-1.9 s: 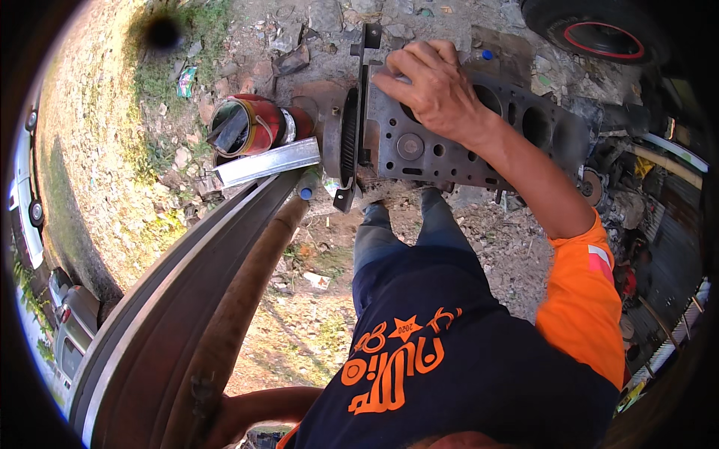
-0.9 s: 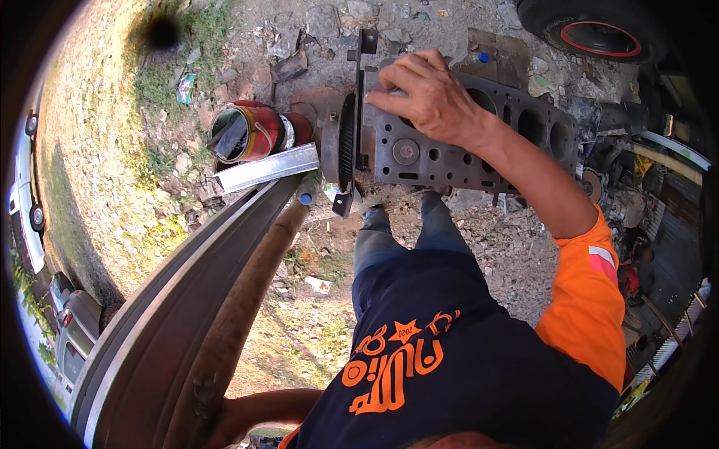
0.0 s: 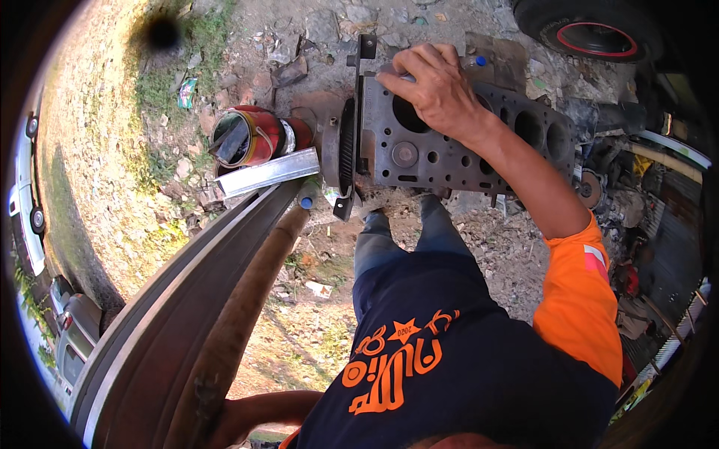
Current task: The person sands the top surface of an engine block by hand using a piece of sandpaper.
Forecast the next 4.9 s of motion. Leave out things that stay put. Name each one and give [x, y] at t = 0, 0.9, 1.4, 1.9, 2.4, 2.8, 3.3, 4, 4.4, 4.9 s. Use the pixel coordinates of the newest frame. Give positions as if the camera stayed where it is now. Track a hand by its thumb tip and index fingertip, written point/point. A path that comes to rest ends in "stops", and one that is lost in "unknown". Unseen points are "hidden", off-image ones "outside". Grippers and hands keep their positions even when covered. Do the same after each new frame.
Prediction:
folded reddish-brown sandpaper: [402, 76] [409, 63] [403, 60] [390, 63] [389, 73] [393, 71] [399, 65] [403, 88] [392, 106] [397, 109]
left hand: [172, 440]/[173, 439] [173, 440]/[175, 442] [171, 435]/[171, 441] [162, 421]/[166, 437] [166, 426]/[171, 442] [172, 437]/[171, 443] [171, 437]/[172, 443] [175, 439]/[169, 436] [173, 427]/[172, 433] [169, 432]/[164, 439]
right hand: [404, 86]/[386, 82] [409, 71]/[391, 67] [404, 77]/[385, 70] [398, 75]/[380, 70] [398, 86]/[377, 84] [398, 93]/[380, 93] [403, 85]/[381, 82] [407, 109]/[385, 104] [400, 105]/[378, 103] [404, 104]/[380, 100]

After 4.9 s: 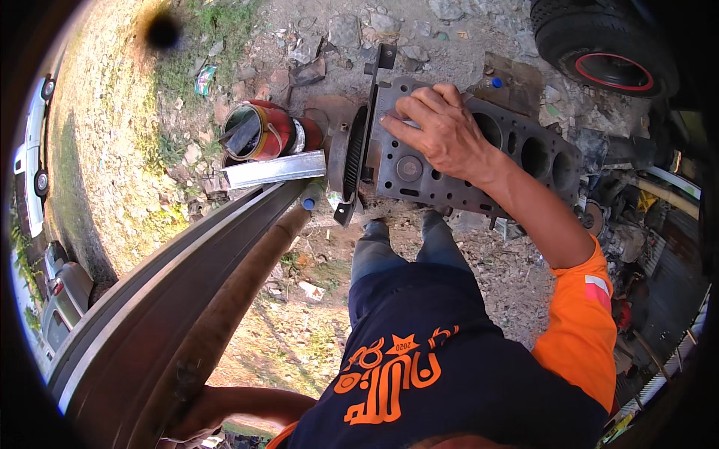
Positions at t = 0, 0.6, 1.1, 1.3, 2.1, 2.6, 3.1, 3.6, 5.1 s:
folded reddish-brown sandpaper: [408, 122] [411, 117] [405, 111] [403, 113] [405, 104] [409, 97] [403, 134] [422, 117] [423, 127]
left hand: [144, 410]/[137, 417] [146, 419]/[149, 418] [147, 405]/[142, 416] [145, 410]/[143, 417] [147, 426]/[139, 412] [146, 423]/[140, 412] [142, 408]/[145, 419] [151, 376]/[144, 404] [149, 376]/[146, 406]
right hand: [416, 118]/[393, 111] [419, 121]/[400, 114] [411, 115]/[392, 106] [408, 116]/[389, 109] [409, 106]/[389, 100] [413, 100]/[391, 95] [411, 135]/[390, 128] [420, 134]/[400, 128] [421, 141]/[401, 133]

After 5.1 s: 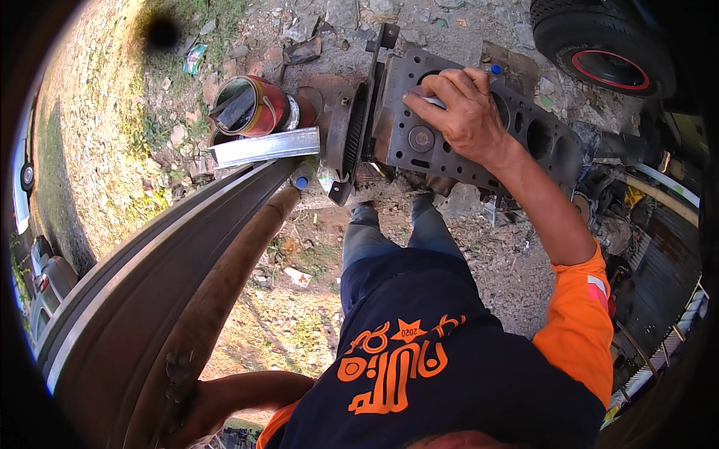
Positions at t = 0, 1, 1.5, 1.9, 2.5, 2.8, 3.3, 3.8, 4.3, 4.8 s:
folded reddish-brown sandpaper: [433, 101] [435, 97] [431, 109] [439, 90] [448, 118] [445, 114] [466, 126] [436, 110] [438, 121] [455, 117]
left hand: [136, 373]/[135, 407] [138, 386]/[140, 415] [140, 431]/[148, 434] [137, 422]/[145, 431] [137, 423]/[141, 426] stops
right hand: [430, 115]/[410, 105] [434, 113]/[413, 101] [434, 111]/[414, 102] [433, 111]/[414, 99] [421, 131]/[405, 119] [418, 141]/[404, 128] [422, 152]/[407, 141] [436, 122]/[421, 116] [436, 129]/[419, 118] [422, 123]/[412, 109]

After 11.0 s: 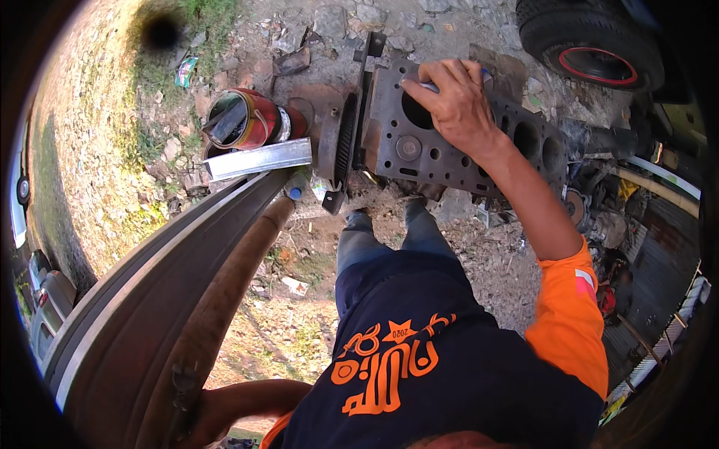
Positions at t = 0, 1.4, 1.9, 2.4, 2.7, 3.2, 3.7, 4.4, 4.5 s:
folded reddish-brown sandpaper: [430, 86] [427, 87] [409, 73] [386, 115] [436, 176] [514, 152] [509, 157] [424, 194] [418, 197]
left hand: [148, 433]/[151, 432] [145, 423]/[149, 433] [142, 423]/[142, 430] [134, 406]/[136, 424] [130, 392]/[130, 410] [166, 374]/[148, 394] [339, 280]/[323, 261] [406, 191]/[400, 187] [401, 188]/[395, 186]
right hand: [424, 101]/[407, 91] [425, 95]/[409, 85] [409, 89]/[391, 77] [393, 132]/[380, 131] [431, 186]/[420, 185] [525, 143]/[527, 139] [524, 152]/[523, 143] [441, 169]/[434, 156] [445, 165]/[438, 152]

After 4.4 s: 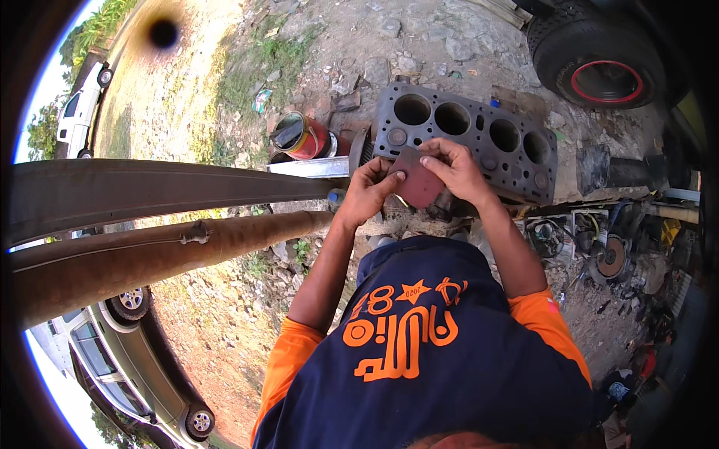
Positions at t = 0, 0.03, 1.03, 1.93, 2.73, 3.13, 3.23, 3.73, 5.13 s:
folded reddish-brown sandpaper: [416, 178] [412, 182] [368, 124] [379, 117] [382, 125] [384, 115] [386, 121] [386, 115] [378, 122]
left hand: [400, 175]/[397, 173] [397, 172]/[393, 172] [375, 134]/[372, 111] [382, 124]/[383, 113] [382, 129]/[384, 119] [382, 127]/[387, 113] [383, 132]/[387, 117] [384, 127]/[388, 113] [376, 131]/[380, 116]
right hand: [428, 158]/[422, 149] [432, 156]/[427, 147] [535, 158]/[541, 147] stops

